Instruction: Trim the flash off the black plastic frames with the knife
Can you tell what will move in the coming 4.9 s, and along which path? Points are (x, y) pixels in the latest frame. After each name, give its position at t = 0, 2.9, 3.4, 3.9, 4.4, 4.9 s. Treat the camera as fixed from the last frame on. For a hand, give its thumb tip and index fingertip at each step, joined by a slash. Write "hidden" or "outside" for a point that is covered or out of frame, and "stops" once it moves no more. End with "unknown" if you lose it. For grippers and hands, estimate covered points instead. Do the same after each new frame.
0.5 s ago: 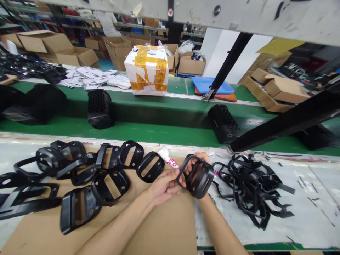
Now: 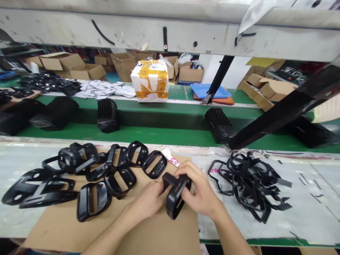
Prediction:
black plastic frame with handle: (177, 194) (171, 181) stops
mallet with white-wrapped head: (174, 162) (187, 211) (198, 221) (211, 232) (184, 214) (186, 212)
left hand: (172, 186)/(168, 197) (158, 179)/(156, 163) stops
right hand: (185, 186)/(176, 178) (190, 226)/(192, 226) unknown

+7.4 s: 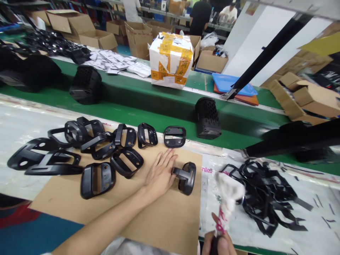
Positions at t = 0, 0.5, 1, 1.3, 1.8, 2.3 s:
black plastic frame with handle: (185, 177) (185, 178) (185, 186) (195, 197) (189, 184) (188, 180)
mallet with white-wrapped head: hidden hidden (203, 192) (211, 181) (208, 189) (213, 191)
left hand: (170, 172)/(178, 156) (170, 172)/(176, 156) (177, 176)/(176, 173) (181, 188)/(184, 192) (180, 183)/(177, 191) (175, 190)/(181, 197)

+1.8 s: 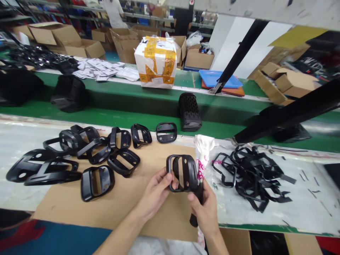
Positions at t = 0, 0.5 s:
left hand: (172, 172)/(172, 181) (169, 180)/(176, 186)
right hand: (188, 190)/(187, 182) (187, 181)/(186, 179)

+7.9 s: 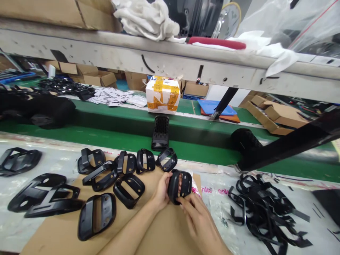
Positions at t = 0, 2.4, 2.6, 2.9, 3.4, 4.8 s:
black plastic frame with handle: (180, 186) (194, 178) (195, 181) (196, 184) (198, 186) (188, 190)
black U-shaped trim strip: (173, 186) (186, 169) (186, 171) (187, 173) (187, 174) (182, 179)
left hand: (175, 172)/(179, 180) (180, 173)/(182, 180) (180, 175)/(182, 183) (180, 178)/(183, 186) (183, 182)/(183, 190) (180, 190)/(174, 197)

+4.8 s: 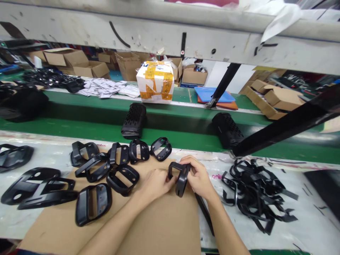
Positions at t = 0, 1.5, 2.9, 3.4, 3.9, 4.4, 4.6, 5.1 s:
black plastic frame with handle: (180, 177) (180, 181) (183, 179) (175, 178) (167, 177) (181, 173) (182, 176) (186, 177)
mallet with white-wrapped head: (198, 198) (203, 216) (203, 210) (197, 203) (191, 195) (198, 185) (198, 188) (198, 192)
black U-shaped trim strip: (175, 167) (174, 178) (178, 177) (172, 171) (159, 164) (168, 174) (168, 176) (179, 173)
left hand: (173, 177)/(168, 184) (166, 177)/(172, 162) (168, 177)/(172, 163) (168, 171)/(173, 168) (171, 171)/(173, 171) (172, 190)/(177, 182) (172, 197)/(172, 188) (177, 180)/(174, 196)
right hand: (183, 168)/(179, 166) (199, 228)/(198, 217) (199, 222)/(201, 216) unknown

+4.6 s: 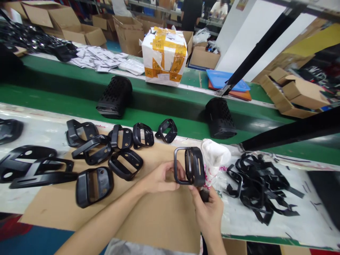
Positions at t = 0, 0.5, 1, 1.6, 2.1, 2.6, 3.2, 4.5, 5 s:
black plastic frame with handle: (191, 166) (194, 168) (192, 167) (194, 171) (186, 173) (184, 163) (184, 163) (184, 167) hidden
mallet with white-wrapped head: (208, 181) (206, 184) (197, 182) (207, 191) (202, 174) (197, 202) (196, 193) (208, 192) (215, 184)
black U-shaped trim strip: (176, 166) (186, 163) (185, 164) (182, 166) (180, 176) (179, 162) (180, 160) (179, 162) hidden
left hand: (181, 188)/(181, 179) (186, 171)/(180, 185) (182, 170)/(180, 181) (181, 173)/(183, 163) (176, 162)/(172, 166) (169, 162)/(176, 154) (169, 162)/(175, 150) (169, 162)/(176, 152) unknown
right hand: (190, 184)/(191, 189) (194, 183)/(193, 187) (193, 184)/(190, 185) (194, 189)/(202, 206) (193, 181)/(190, 185) (200, 215)/(193, 208) (201, 199)/(195, 196) (207, 198)/(201, 204) (204, 198)/(201, 192)

